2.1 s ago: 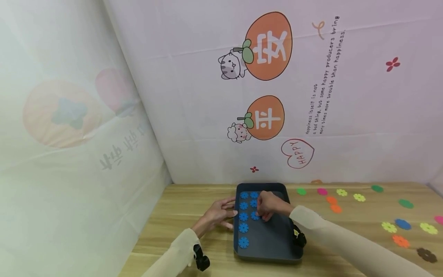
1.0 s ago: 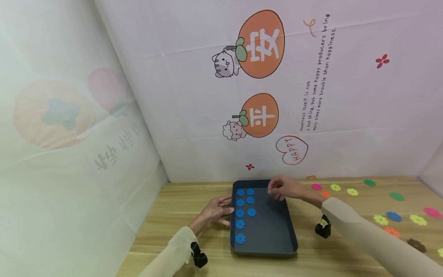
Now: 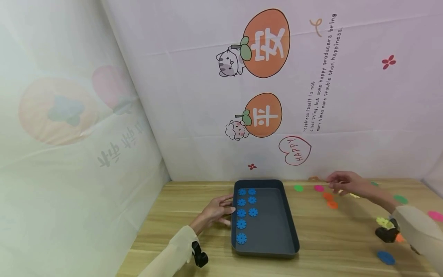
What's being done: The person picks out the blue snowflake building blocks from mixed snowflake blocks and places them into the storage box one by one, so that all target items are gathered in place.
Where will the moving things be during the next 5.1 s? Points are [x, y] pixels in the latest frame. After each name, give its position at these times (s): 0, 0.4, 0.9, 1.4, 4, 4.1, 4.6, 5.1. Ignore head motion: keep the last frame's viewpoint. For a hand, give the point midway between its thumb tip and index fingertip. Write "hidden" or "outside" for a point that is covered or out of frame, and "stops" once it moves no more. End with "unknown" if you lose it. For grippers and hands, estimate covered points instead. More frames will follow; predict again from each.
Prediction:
blue snowflake block: [398, 219] [398, 219] [398, 219] [398, 219] [339, 192] [329, 190] [287, 194] [266, 213]
right hand: [332, 184] [362, 191] [393, 206] [398, 216] [345, 191] [335, 189] [294, 192] [272, 210]

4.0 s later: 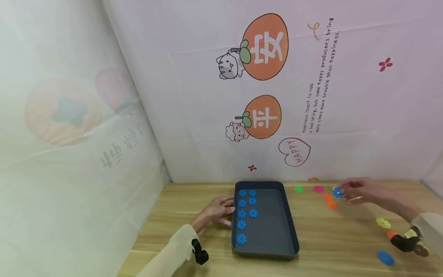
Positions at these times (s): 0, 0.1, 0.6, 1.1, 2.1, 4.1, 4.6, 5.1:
blue snowflake block: [338, 192] [328, 191] [287, 194] [265, 213] [256, 225] stops
blue snowflake block: [386, 258] [386, 258] [386, 258] [386, 258] [386, 258] [386, 258] [384, 256] [374, 248]
right hand: [344, 191] [334, 189] [293, 193] [271, 210] [262, 223] [363, 230] [375, 241] [375, 241]

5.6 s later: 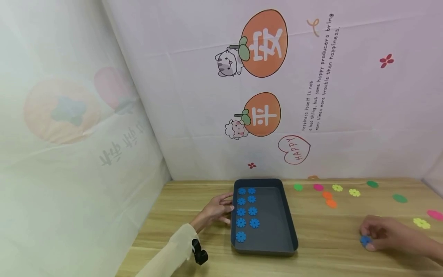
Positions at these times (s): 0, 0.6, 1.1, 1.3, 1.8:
blue snowflake block: [347, 231] [317, 213] [266, 215] [258, 222] [256, 236]

